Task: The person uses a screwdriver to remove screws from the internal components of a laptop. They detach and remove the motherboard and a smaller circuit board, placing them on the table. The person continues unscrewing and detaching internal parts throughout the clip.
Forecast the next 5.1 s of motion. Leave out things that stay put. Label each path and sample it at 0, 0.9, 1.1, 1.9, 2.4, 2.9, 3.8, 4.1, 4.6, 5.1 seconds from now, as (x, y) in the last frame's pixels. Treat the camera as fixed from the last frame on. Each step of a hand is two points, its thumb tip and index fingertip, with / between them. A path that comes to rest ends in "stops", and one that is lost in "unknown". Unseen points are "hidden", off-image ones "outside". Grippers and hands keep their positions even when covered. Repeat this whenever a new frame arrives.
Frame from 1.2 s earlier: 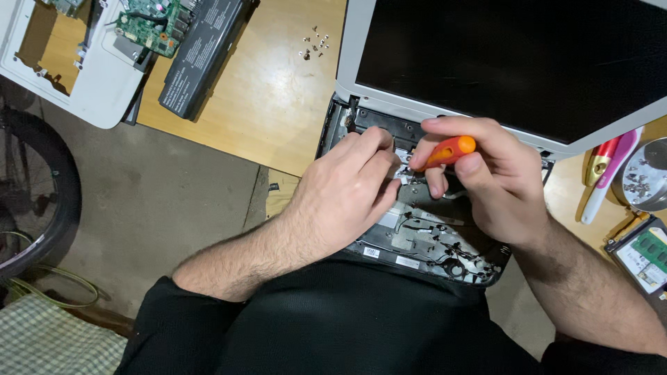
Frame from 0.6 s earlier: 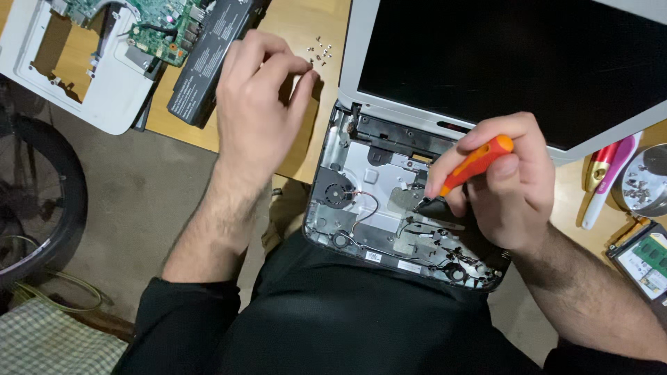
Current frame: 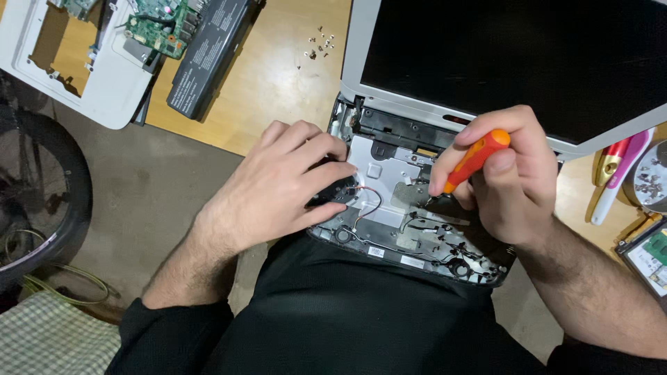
orange and red screwdriver: (469, 165) (359, 154) (362, 155) (328, 169) (350, 153) (341, 157) (345, 150) (342, 157) (351, 157) (355, 139)
left hand: (344, 208)/(351, 169) (345, 210)/(320, 122) (344, 207)/(322, 123) (343, 205)/(322, 125) (345, 210)/(325, 153) (347, 206)/(325, 167) (347, 204)/(329, 179) (347, 205)/(326, 180) (346, 204)/(325, 181) (343, 191)/(321, 177)
right hand: (504, 156)/(467, 140) (338, 166)/(339, 146) (342, 166)/(344, 147) (337, 174)/(311, 163) (346, 160)/(353, 144) (355, 153)/(317, 149) (361, 146)/(327, 140) (360, 146)/(325, 149) (344, 174)/(351, 145) (372, 133)/(333, 121)

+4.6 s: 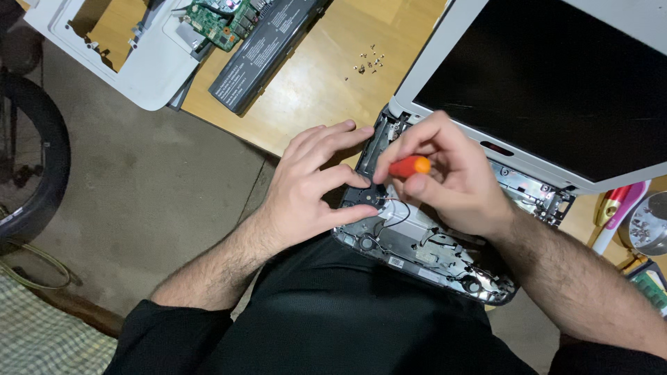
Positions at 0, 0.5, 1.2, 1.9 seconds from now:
orange and red screwdriver: (406, 168) (410, 152) (404, 160) (399, 170)
left hand: (380, 212)/(362, 187) (377, 199)/(359, 183) stops
right hand: (402, 183)/(404, 157) (435, 148)/(387, 133) (425, 162)/(377, 142) (416, 170)/(371, 148)

